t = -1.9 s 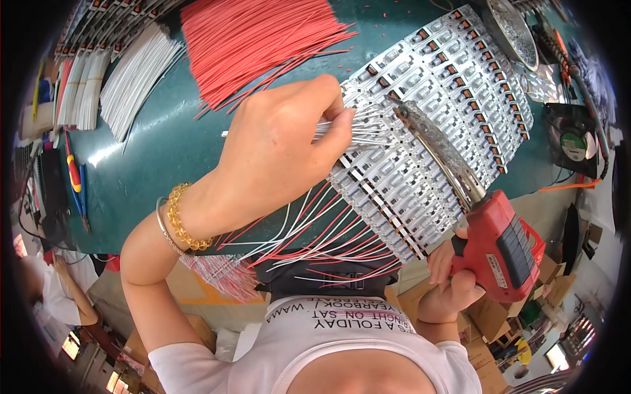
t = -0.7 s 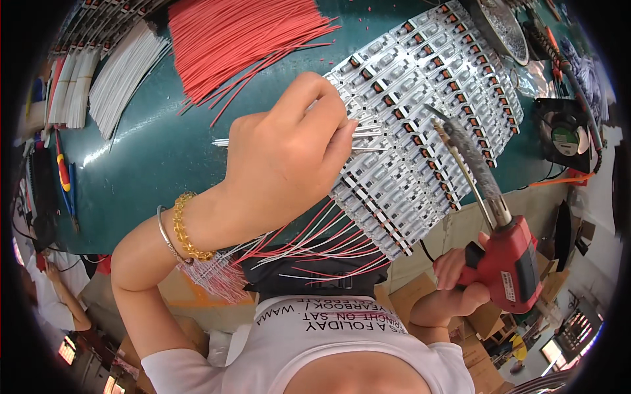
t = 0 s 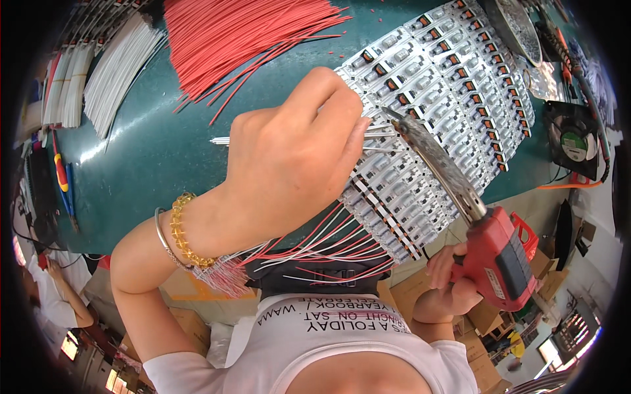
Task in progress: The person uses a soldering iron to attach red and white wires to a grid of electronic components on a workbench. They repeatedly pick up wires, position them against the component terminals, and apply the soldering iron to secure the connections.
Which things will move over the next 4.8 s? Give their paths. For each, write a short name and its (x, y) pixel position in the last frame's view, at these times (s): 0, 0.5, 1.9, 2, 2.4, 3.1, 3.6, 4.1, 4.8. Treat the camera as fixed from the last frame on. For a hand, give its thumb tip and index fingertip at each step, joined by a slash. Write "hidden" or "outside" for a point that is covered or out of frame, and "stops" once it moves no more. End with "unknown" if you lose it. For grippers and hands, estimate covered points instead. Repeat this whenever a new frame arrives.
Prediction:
red soldering gun: (485, 225) (499, 232) (477, 234) (473, 236) (479, 232) (490, 241) (477, 241) (490, 248) (494, 253)
bunch of white wires: (306, 138) (319, 152) (317, 155) (316, 155) (313, 154) (330, 150) (330, 164) (330, 163) (338, 171)
left hand: (344, 122)/(339, 126) (355, 142)/(357, 136) (356, 139)/(350, 136) (354, 139)/(349, 136) (355, 138)/(346, 135) (360, 137)/(355, 134) (367, 151)/(366, 149) (368, 148)/(367, 148) (374, 159)/(376, 157)
right hand: (471, 283)/(461, 238) (477, 299)/(466, 227) (459, 287)/(451, 245) (453, 284)/(449, 246) (470, 272)/(454, 241) (468, 303)/(464, 234) (463, 299)/(453, 248) (469, 309)/(464, 242) (475, 312)/(463, 251)

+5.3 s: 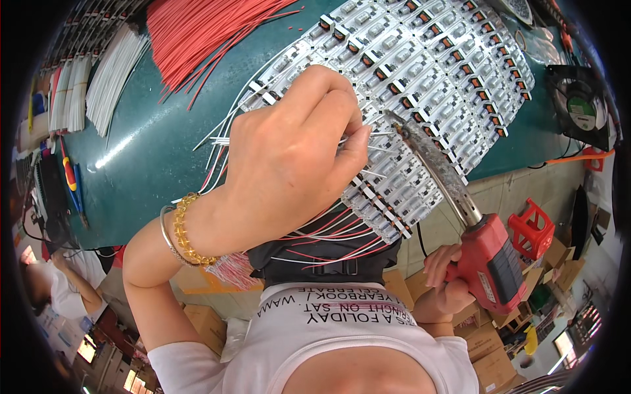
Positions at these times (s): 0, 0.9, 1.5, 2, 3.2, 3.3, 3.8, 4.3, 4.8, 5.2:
red soldering gun: (479, 230) (492, 240) (491, 241) (497, 243) (493, 248) (493, 249) (497, 249) (500, 245) (503, 253) (486, 256)
bunch of white wires: (306, 146) (308, 150) (311, 152) (313, 152) (322, 157) (319, 158) (319, 162) (321, 145) (301, 142) (285, 139)
left hand: (346, 131)/(341, 128) (359, 142)/(358, 139) (357, 142)/(360, 142) (365, 156)/(365, 146) (369, 164)/(367, 162) (367, 170)/(364, 166) (350, 188)/(361, 173) (358, 161)/(360, 155) (367, 143)/(373, 144) (389, 159)/(391, 163)
right hand: (461, 297)/(454, 241) (474, 302)/(465, 231) (466, 303)/(462, 237) (473, 305)/(467, 235) (468, 307)/(463, 241) (470, 306)/(463, 241) (475, 306)/(468, 243) (478, 304)/(470, 241) (480, 310)/(475, 244) (469, 313)/(462, 250)

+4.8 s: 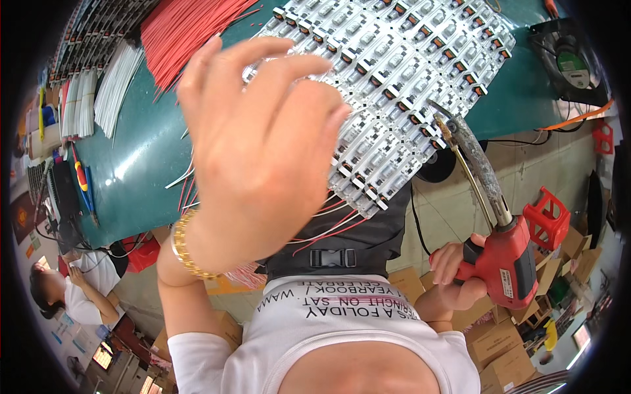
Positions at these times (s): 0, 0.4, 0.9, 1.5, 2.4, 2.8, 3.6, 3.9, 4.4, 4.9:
red soldering gun: (506, 230) (487, 236) (494, 242) (515, 221) (514, 202) (516, 213) (490, 239) (484, 241) (491, 240) (485, 247)
bunch of white wires: (294, 134) (279, 133) (279, 133) (279, 133) (279, 133) (279, 133) hidden hidden hidden hidden
bunch of white wires: hidden hidden hidden hidden (128, 63) (178, 82) (323, 175) stops
left hand: (324, 112)/(326, 110) (359, 131)/(359, 133) (361, 131)/(363, 132) (124, 71)/(116, 70) (121, 73)/(122, 74) (150, 105)/(151, 106) (361, 148)/(360, 148) (364, 148)/(363, 149) stops
right hand: (482, 297)/(475, 223) (470, 301)/(461, 231) (468, 300)/(460, 235) (487, 291)/(477, 218) (492, 268)/(487, 208) (490, 283)/(482, 218) (471, 306)/(461, 241) (455, 301)/(459, 244) (463, 304)/(465, 237) (459, 306)/(464, 237)

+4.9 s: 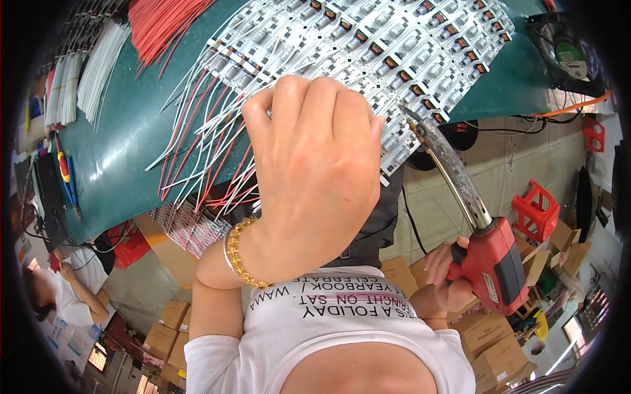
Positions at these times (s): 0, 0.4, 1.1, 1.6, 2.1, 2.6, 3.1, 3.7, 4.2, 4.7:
red soldering gun: (487, 232) (495, 228) (491, 235) (493, 238) (505, 246) (485, 242) (512, 233) (522, 179) (518, 166) (522, 163)
bunch of white wires: (317, 158) (315, 155) (319, 158) (320, 159) (327, 167) (328, 162) (329, 157) (269, 118) stops
bunch of red wires: hidden hidden hidden hidden hidden hidden hidden (176, 6) outside outside
left hand: (362, 121)/(360, 123) (361, 122)/(358, 123) (369, 133)/(369, 146) (369, 134)/(367, 147) (378, 143)/(378, 153) unknown
right hand: (463, 296)/(464, 223) (471, 293)/(467, 218) (475, 299)/(464, 234) (470, 301)/(467, 234) (479, 308)/(475, 236) (462, 303)/(458, 246) (480, 304)/(478, 227) (499, 256)/(492, 186) (494, 240)/(488, 174) (499, 244)/(489, 168)

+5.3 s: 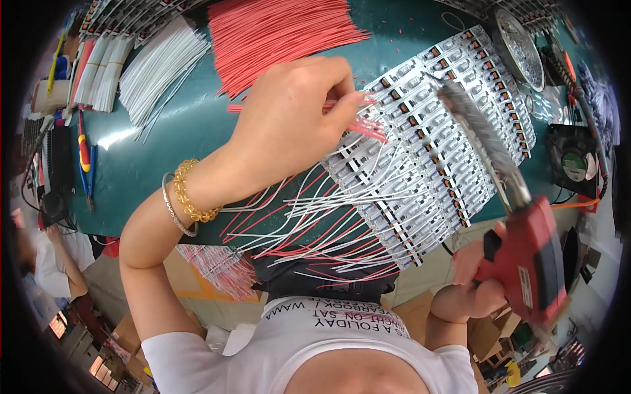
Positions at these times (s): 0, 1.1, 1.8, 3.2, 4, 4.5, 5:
red soldering gun: (524, 213) (496, 200) (486, 207) (495, 229) (510, 230) (506, 232) (498, 234)
bunch of red wires: (320, 116) (320, 115) (317, 127) (321, 135) (332, 139) stops
left hand: (354, 101)/(339, 99) (351, 106)/(344, 101) (358, 116)/(348, 114) (367, 128)/(360, 130) (367, 143)/(365, 136) (367, 148)/(366, 142) (373, 138)/(367, 138)
right hand: (484, 263)/(496, 228) (486, 276)/(478, 216) (476, 277)/(464, 230) (476, 294)/(470, 238) (494, 298)/(471, 237) (490, 302)/(471, 237) (488, 304)/(470, 244)

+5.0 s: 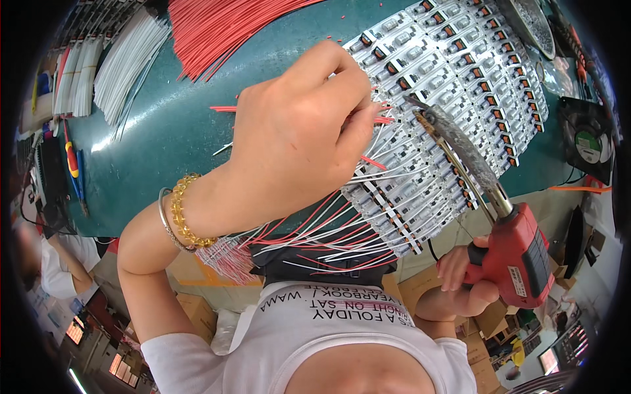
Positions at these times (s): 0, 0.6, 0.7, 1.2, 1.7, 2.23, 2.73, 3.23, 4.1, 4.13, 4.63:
red soldering gun: (509, 219) (505, 218) (505, 219) (515, 224) (516, 228) (503, 226) (507, 230) (512, 230) (502, 239) (500, 239) (500, 247)
bunch of red wires: (306, 116) (305, 116) (304, 116) (307, 112) (313, 123) (313, 128) (315, 128) (329, 136) (321, 138) stops
left hand: (358, 106)/(351, 106) (362, 106)/(353, 106) (362, 105)/(353, 105) (358, 117)/(363, 112) (369, 119)/(365, 116) (369, 122)/(366, 119) (368, 120)/(364, 119) (376, 136)/(381, 125) (383, 129)/(380, 130) stops
right hand: (496, 299)/(477, 227) (485, 296)/(472, 226) (485, 296)/(472, 225) (495, 304)/(478, 227) (495, 308)/(479, 229) (487, 302)/(472, 239) (484, 307)/(475, 235) (492, 303)/(481, 235) (478, 307)/(473, 246) (476, 307)/(473, 245) (471, 308)/(473, 245)

